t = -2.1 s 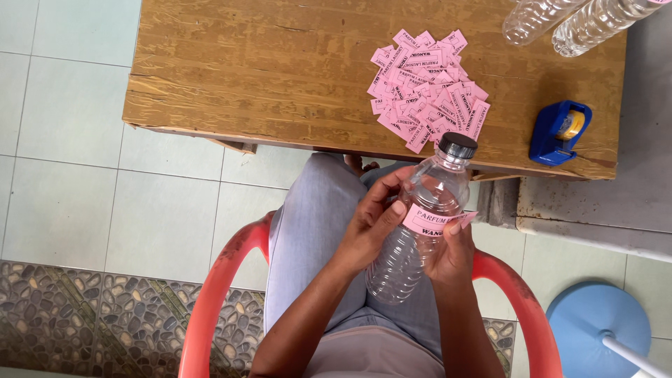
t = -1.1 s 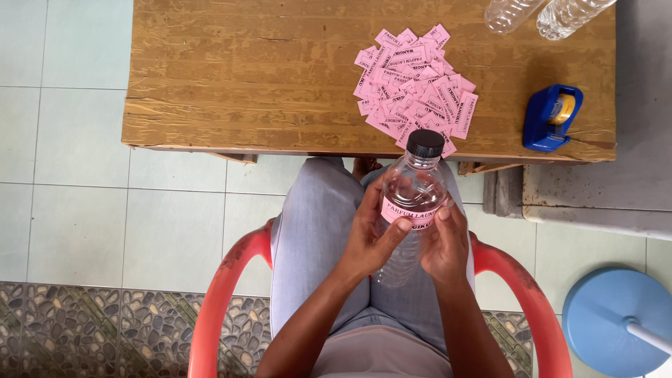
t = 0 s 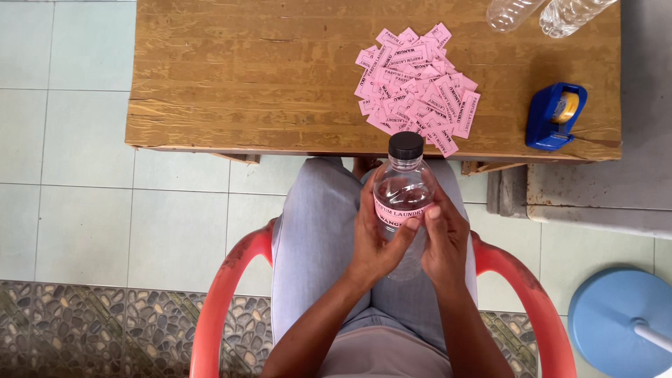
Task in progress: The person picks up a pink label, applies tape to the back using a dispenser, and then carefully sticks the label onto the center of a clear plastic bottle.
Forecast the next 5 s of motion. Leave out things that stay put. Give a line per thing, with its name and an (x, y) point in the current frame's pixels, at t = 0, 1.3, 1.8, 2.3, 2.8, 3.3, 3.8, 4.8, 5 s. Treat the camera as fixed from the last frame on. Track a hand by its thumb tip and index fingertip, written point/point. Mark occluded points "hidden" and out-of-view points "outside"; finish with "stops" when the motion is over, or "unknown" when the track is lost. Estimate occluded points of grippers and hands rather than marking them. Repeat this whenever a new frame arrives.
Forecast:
clear plastic bottle with black cap: (404, 208) (390, 208) (391, 210) (404, 221) (406, 201) (414, 177) (409, 175) (404, 194) (404, 184)
pink paper label: (400, 215) (388, 218) (388, 222) (398, 224) (406, 202) (420, 173) (416, 158) (413, 176) (411, 171)
left hand: (417, 221)/(381, 166) (409, 218)/(366, 167) (417, 226)/(370, 171) (410, 233)/(391, 169) (390, 206)/(379, 163) (391, 160)/(401, 120) (393, 147)/(399, 109) (381, 168)/(388, 108) (387, 157)/(387, 101)
right hand: (431, 209)/(428, 174) (430, 211)/(427, 212) (424, 207)/(432, 207) (425, 224)/(421, 181) (439, 204)/(423, 160) (453, 168)/(438, 134) (459, 151)/(428, 115) (438, 177)/(421, 114) (424, 166)/(423, 105)

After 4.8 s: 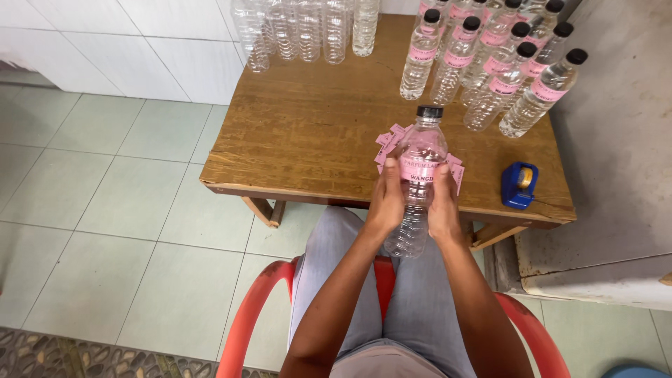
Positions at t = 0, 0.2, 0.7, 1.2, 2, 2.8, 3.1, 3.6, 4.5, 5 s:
clear plastic bottle with black cap: (416, 184) (415, 182) (428, 157) (422, 143) (424, 141) (420, 151) (423, 156) (422, 159) (414, 146) (418, 156)
pink paper label: (421, 171) (420, 173) (430, 149) (426, 139) (428, 139) (420, 147) (425, 153) (425, 156) (415, 142) (422, 149)
left hand: (404, 156)/(406, 134) (407, 153)/(405, 134) (415, 130)/(418, 113) (402, 118)/(413, 103) (402, 119)/(409, 105) (431, 146)/(419, 117) (416, 159)/(417, 125) (410, 158)/(415, 131) (410, 125)/(409, 103) (413, 127)/(427, 115)
right hand: (436, 165)/(424, 142) (428, 166)/(425, 140) (440, 143)/(435, 127) (440, 131)/(425, 117) (446, 123)/(417, 119) (441, 131)/(419, 125) (441, 137)/(413, 129) (435, 134)/(414, 124) (452, 131)/(433, 123) (429, 164)/(427, 133)

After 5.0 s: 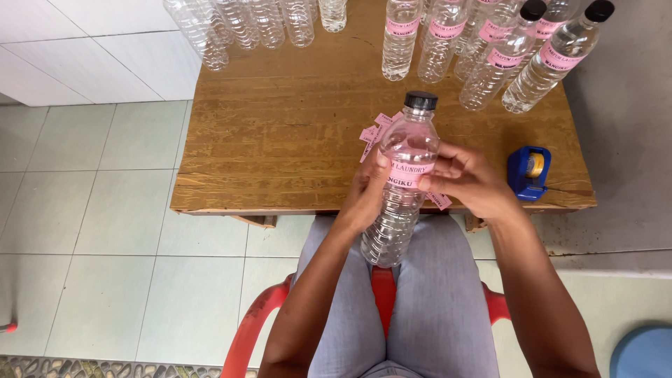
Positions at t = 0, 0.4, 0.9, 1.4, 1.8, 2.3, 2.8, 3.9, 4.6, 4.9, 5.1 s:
clear plastic bottle with black cap: (400, 183) (407, 181) (412, 180) (406, 188) (398, 199) (402, 197) (403, 201) (394, 203) (404, 197) (395, 198) (400, 193)
pink paper label: (404, 174) (411, 178) (416, 178) (409, 181) (401, 188) (407, 190) (409, 196) (393, 188) (407, 184) stops
left hand: (388, 155)/(406, 130) (405, 160)/(406, 124) (404, 158)/(411, 125) (398, 154)/(410, 139) (389, 157)/(403, 160) (393, 165)/(410, 144) (393, 170)/(412, 146) (390, 164)/(402, 152) (403, 180)/(406, 149) (392, 170)/(405, 147) (396, 170)/(405, 143)
right hand: (415, 189)/(409, 149) (406, 191)/(408, 145) (409, 177)/(408, 148) (416, 177)/(407, 153) (414, 207)/(413, 175) (420, 204)/(420, 178) (417, 205)/(409, 168) (420, 191)/(413, 174) (407, 188)/(418, 179) (419, 192)/(410, 171) (402, 188)/(414, 174)

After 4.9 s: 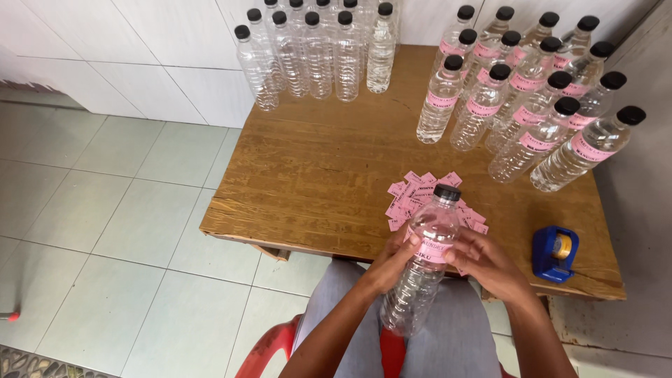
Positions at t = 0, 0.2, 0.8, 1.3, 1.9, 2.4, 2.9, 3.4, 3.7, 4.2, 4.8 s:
clear plastic bottle with black cap: (423, 261) (429, 258) (426, 238) (441, 261) (425, 255) (424, 255) (422, 260) (425, 263) (419, 262) (413, 263) (418, 271)
pink paper label: (427, 250) (433, 249) (427, 235) (444, 245) (427, 240) (425, 250) (424, 258) (426, 263) (418, 261) (413, 260) (421, 268)
left hand: (426, 236)/(439, 215) (430, 237)/(439, 211) (435, 229)/(417, 190) (424, 247)/(428, 210) (396, 229)/(404, 202) (410, 240)/(410, 207) (390, 243)/(410, 215) (407, 252)/(414, 217) (403, 247)/(407, 215) (393, 246)/(404, 218) (396, 250)/(413, 224)
right hand: (446, 259)/(440, 236) (432, 253)/(445, 242) (411, 274)/(425, 221) (443, 301)/(420, 254) (413, 281)/(424, 238) (421, 249)/(432, 209) (426, 256)/(430, 215) (437, 259)/(430, 223) (426, 249)/(424, 218) (441, 249)/(422, 216) (426, 274)/(425, 219)

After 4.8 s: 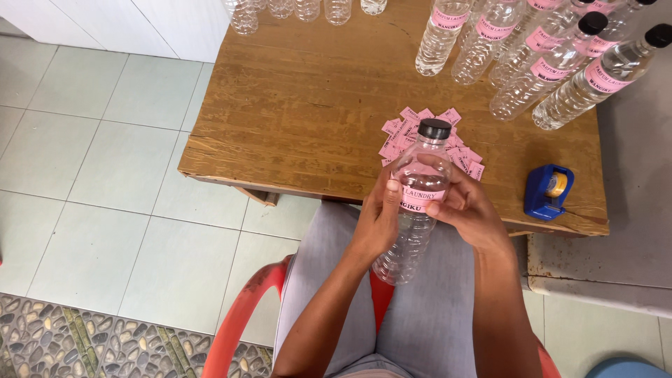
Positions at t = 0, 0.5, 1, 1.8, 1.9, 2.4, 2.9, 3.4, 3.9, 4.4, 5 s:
clear plastic bottle with black cap: (414, 203) (421, 194) (434, 191) (438, 197) (437, 197) (438, 198) (441, 200) (428, 201) (426, 208) (432, 202) (429, 207)
pink paper label: (417, 200) (421, 195) (430, 210) (434, 211) (434, 213) (436, 212) (436, 218) (426, 215) (424, 221) (433, 200) (430, 204)
left hand: (393, 178)/(411, 152) (401, 193)/(398, 151) (419, 211)/(406, 160) (396, 194)/(418, 158) (395, 193)/(419, 160) (401, 198)/(418, 160) (423, 206)/(418, 161) (386, 196)/(413, 162) (383, 196)/(411, 167) (425, 194)/(417, 151) (417, 193)/(416, 153)
right hand: (422, 205)/(423, 149) (412, 200)/(422, 167) (429, 212)/(436, 171) (474, 202)/(443, 174) (474, 200)/(446, 171) (468, 193)/(447, 167) (457, 214)/(441, 169) (483, 194)/(441, 171) (482, 203)/(438, 174) (467, 197)/(444, 169) (434, 205)/(445, 165)

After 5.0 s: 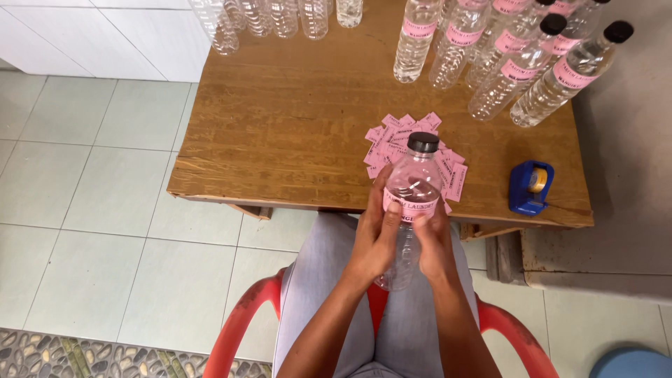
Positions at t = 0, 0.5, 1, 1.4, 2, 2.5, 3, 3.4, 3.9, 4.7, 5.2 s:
clear plastic bottle with black cap: (408, 212) (415, 204) (418, 214) (420, 228) (430, 229) (439, 226) (441, 218) (445, 211) (437, 219) (442, 220) (447, 223)
pink paper label: (410, 209) (417, 200) (419, 210) (422, 219) (431, 217) (439, 217) (442, 211) (446, 205) (437, 210) (444, 214) (447, 214)
left hand: (394, 199)/(392, 160) (382, 187)/(397, 156) (444, 215)/(413, 161) (409, 220)/(406, 168) (421, 216)/(417, 167) (430, 203)/(427, 172) (431, 210)/(413, 170) (470, 247)/(431, 176) (453, 257)/(433, 196) (456, 259)/(438, 195) (458, 262)/(446, 197)
right hand: (414, 209)/(423, 169) (443, 188)/(421, 164) (443, 202)/(423, 174) (444, 214)/(402, 198) (444, 209)/(409, 196) (455, 207)/(426, 186) (463, 204)/(436, 186) (460, 201)/(447, 174) (448, 224)/(455, 183) (459, 214)/(445, 189) (455, 224)/(451, 195)

